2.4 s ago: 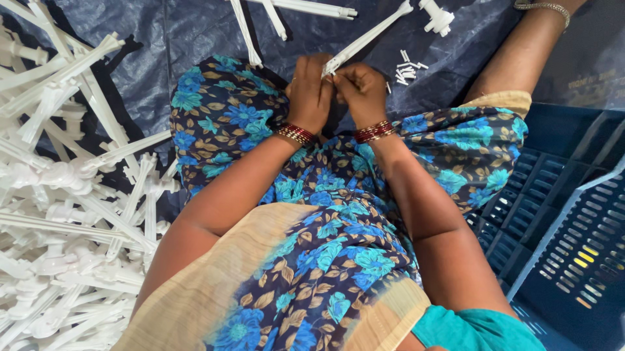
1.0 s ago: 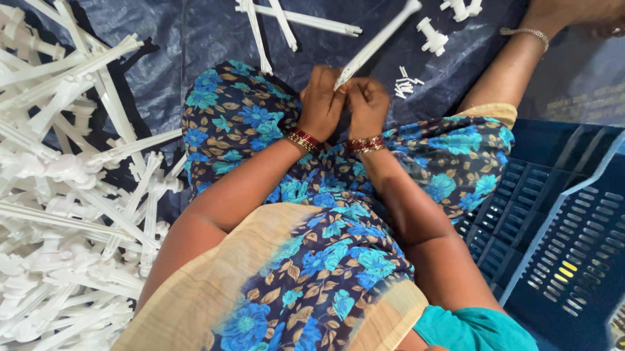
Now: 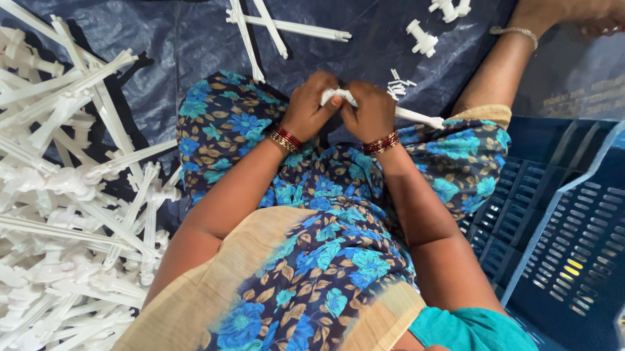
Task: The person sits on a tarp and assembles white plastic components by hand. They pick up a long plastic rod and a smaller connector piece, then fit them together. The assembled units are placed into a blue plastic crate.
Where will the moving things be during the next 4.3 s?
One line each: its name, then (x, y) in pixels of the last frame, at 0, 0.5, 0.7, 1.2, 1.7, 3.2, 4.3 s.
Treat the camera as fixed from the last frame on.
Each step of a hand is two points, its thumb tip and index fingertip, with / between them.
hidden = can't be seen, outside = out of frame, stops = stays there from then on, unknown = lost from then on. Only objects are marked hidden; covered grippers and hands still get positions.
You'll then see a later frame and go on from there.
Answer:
long white plastic rod: (395, 111) (327, 25) hidden hidden hidden hidden hidden
white plastic connector: (330, 96) outside hidden hidden hidden hidden hidden
long white plastic rod: (291, 26) (291, 26) (291, 26) (276, 34) (374, 58) (395, 123) (391, 115)
white plastic connector: (422, 39) (422, 39) (422, 39) (309, 97) (313, 93) (329, 100) (332, 97)
left hand: (343, 98)/(335, 87) (281, 55)/(283, 49) (286, 61)/(286, 61) (310, 76)/(323, 72) (313, 70)/(314, 65) (349, 112)/(338, 88) (344, 101)/(342, 87)
right hand: (340, 102)/(346, 91) (372, 78)/(380, 54) (368, 18)/outside (345, 56)/(346, 29) (428, 50)/(437, 41) (356, 104)/(355, 90) (350, 100)/(352, 88)

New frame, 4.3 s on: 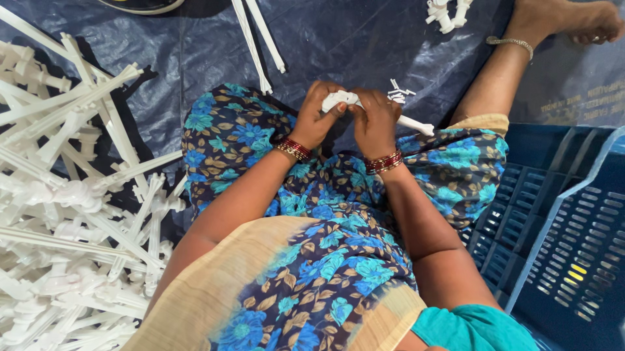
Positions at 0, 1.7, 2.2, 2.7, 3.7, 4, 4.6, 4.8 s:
long white plastic rod: (391, 115) (376, 41) (371, 40) (391, 51) (382, 68) (387, 70) (384, 127) (381, 127)
white plastic connector: (333, 100) (310, 82) (300, 80) (317, 86) hidden hidden (321, 99) (321, 99)
left hand: (344, 104)/(341, 91) (304, 71)/(312, 69) (308, 60)/(314, 64) (313, 75)/(320, 78) (328, 91)/(334, 83) (339, 97)/(336, 86) (332, 89)/(332, 85) (334, 89)/(334, 85)
right hand: (350, 104)/(352, 92) (383, 99)/(385, 101) (378, 83)/(380, 82) (353, 101)/(355, 91) (344, 98)/(345, 101) (348, 100)/(347, 101) (330, 109)/(340, 87) (333, 106)/(341, 87)

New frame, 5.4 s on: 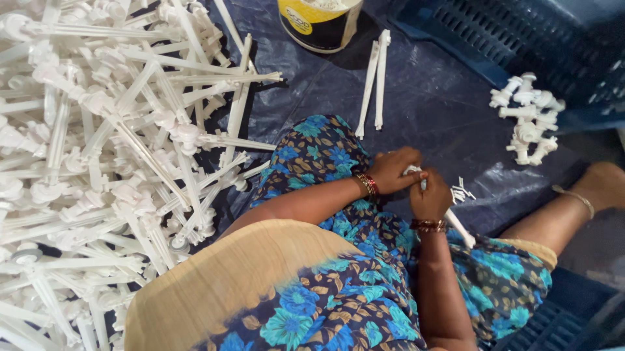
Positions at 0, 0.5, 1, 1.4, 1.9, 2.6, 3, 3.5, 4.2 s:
long white plastic rod: (446, 211) (449, 126) (294, 118) (196, 113) stops
white plastic connector: (410, 170) (411, 70) (268, 127) (162, 170) stops
long white plastic rod: (381, 81) (381, 81) (387, 69) (528, 93) (481, 143) (460, 175) (462, 197) (465, 190) (474, 188)
white plastic connector: hidden hidden hidden (548, 130) (399, 160) (394, 153) (403, 161) (406, 163) (407, 167)
left hand: (425, 175)/(414, 166) (387, 137)/(382, 135) (367, 129)/(365, 135) (376, 129)/(374, 136) (398, 137)/(400, 142) (403, 155)/(398, 143) (410, 168)/(410, 152) (413, 172)/(414, 161) (411, 173)/(413, 163)
right hand: (416, 174)/(419, 170) (458, 159)/(465, 152) (382, 112)/(392, 94) (516, 126)/(533, 118) (440, 167)/(437, 163) (445, 182)/(453, 164) (428, 175)/(435, 164) (423, 176)/(426, 164) (425, 176)/(422, 166)

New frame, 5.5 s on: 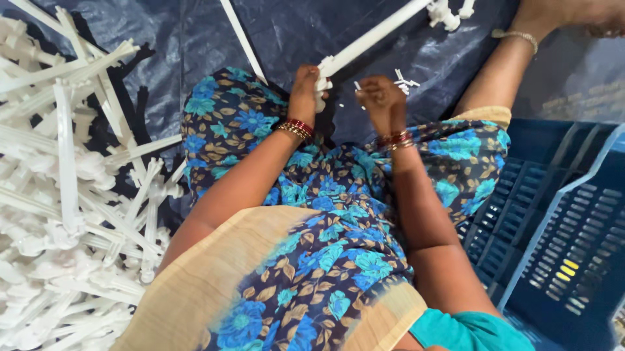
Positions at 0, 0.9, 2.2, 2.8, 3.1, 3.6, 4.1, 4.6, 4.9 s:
long white plastic rod: (376, 34) (397, 52) (391, 107) hidden hidden hidden hidden hidden hidden
long white plastic rod: (241, 37) (241, 37) (241, 37) (241, 37) (250, 21) outside (388, 5) (400, 87) (390, 83)
white plastic connector: (442, 15) (442, 15) (442, 15) (442, 15) (442, 15) (442, 15) (376, 54) (321, 86) (327, 88)
left hand: (314, 72)/(319, 72) (329, 84)/(330, 81) (333, 82)/(330, 80) (280, 70)/(276, 68) (290, 68)/(276, 64) (289, 68)/(276, 66) (310, 65)/(310, 63) (311, 67)/(328, 72) (318, 74)/(333, 71)
right hand: (360, 95)/(363, 88) (340, 91)/(340, 94) (337, 105)/(347, 87) (274, 36)/(268, 28) (272, 54)/(269, 22) (284, 16)/outside (387, 37)/(403, 18) (394, 87)/(394, 79) (402, 83)/(386, 68)

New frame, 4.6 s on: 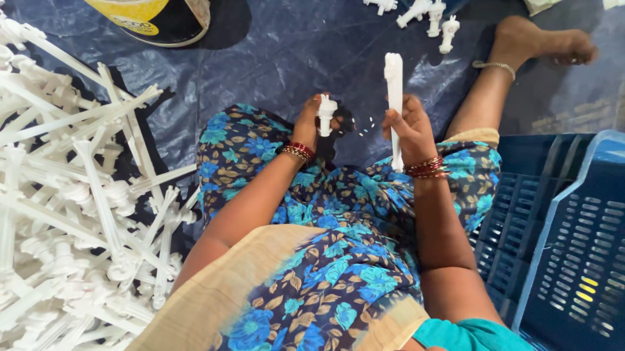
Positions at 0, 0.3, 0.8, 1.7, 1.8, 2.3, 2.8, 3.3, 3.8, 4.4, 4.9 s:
long white plastic rod: (395, 109) (387, 106) (396, 124) (399, 124) (400, 124) (404, 117) (371, 74) (385, 76) (393, 78) (400, 84) (387, 98)
white plastic connector: (325, 114) (329, 115) (328, 118) (335, 123) (335, 123) (335, 121) (317, 120) (324, 125) (332, 122) (332, 123) (335, 118)
left hand: (315, 96)/(331, 101) (322, 102)/(335, 99) (347, 124)/(338, 109) (347, 125)/(343, 113) (347, 124)/(341, 114) (345, 122)/(341, 113) (315, 102)/(319, 105) (319, 105)/(324, 107) (323, 106)/(328, 110) stops
right hand: (390, 110)/(390, 102) (397, 106)/(383, 93) (366, 118)/(362, 108) (356, 124)/(357, 114) (357, 125)/(357, 115) (357, 122)/(355, 111) (400, 121)/(398, 119) (394, 110)/(392, 105) (338, 120)/(342, 117) (337, 118)/(339, 116) (337, 120)/(340, 123)

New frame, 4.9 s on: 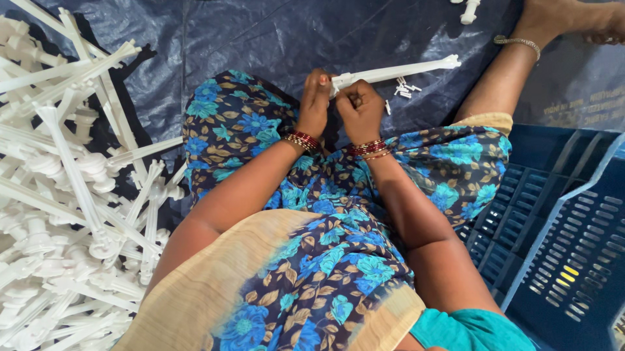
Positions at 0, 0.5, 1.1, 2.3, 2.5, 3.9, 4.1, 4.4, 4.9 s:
long white plastic rod: (398, 71) (402, 47) (395, 112) (404, 119) (401, 122) hidden hidden hidden hidden
white plastic connector: (335, 87) (334, 89) (333, 93) (343, 103) (345, 103) hidden hidden hidden hidden
long white plastic rod: hidden hidden hidden hidden hidden (568, 249) (568, 249) (551, 217) (533, 197)
left hand: (324, 77)/(331, 81) (334, 88)/(337, 78) (339, 91)/(339, 89) (357, 121)/(348, 92) (359, 117)/(352, 94) (284, 86)/(281, 92) (276, 89)/(267, 68) (277, 71)/(273, 61) (287, 67)/(279, 57)
right hand: (340, 92)/(342, 95) (346, 88)/(345, 91) (334, 113)/(345, 88) (353, 110)/(356, 96) (352, 109)/(359, 94) (478, 261)/(472, 238) (583, 279)/(601, 281) (522, 259)/(536, 255) (527, 219)/(538, 208)

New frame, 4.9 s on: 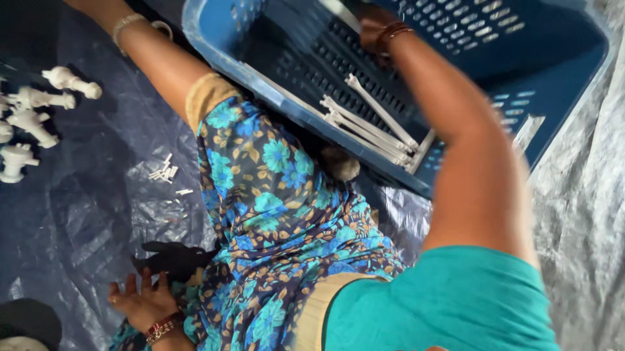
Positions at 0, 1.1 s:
bunch of white plastic rods: (369, 129) (359, 97)
right hand: (363, 32)/(356, 12) (374, 110)/(372, 86)

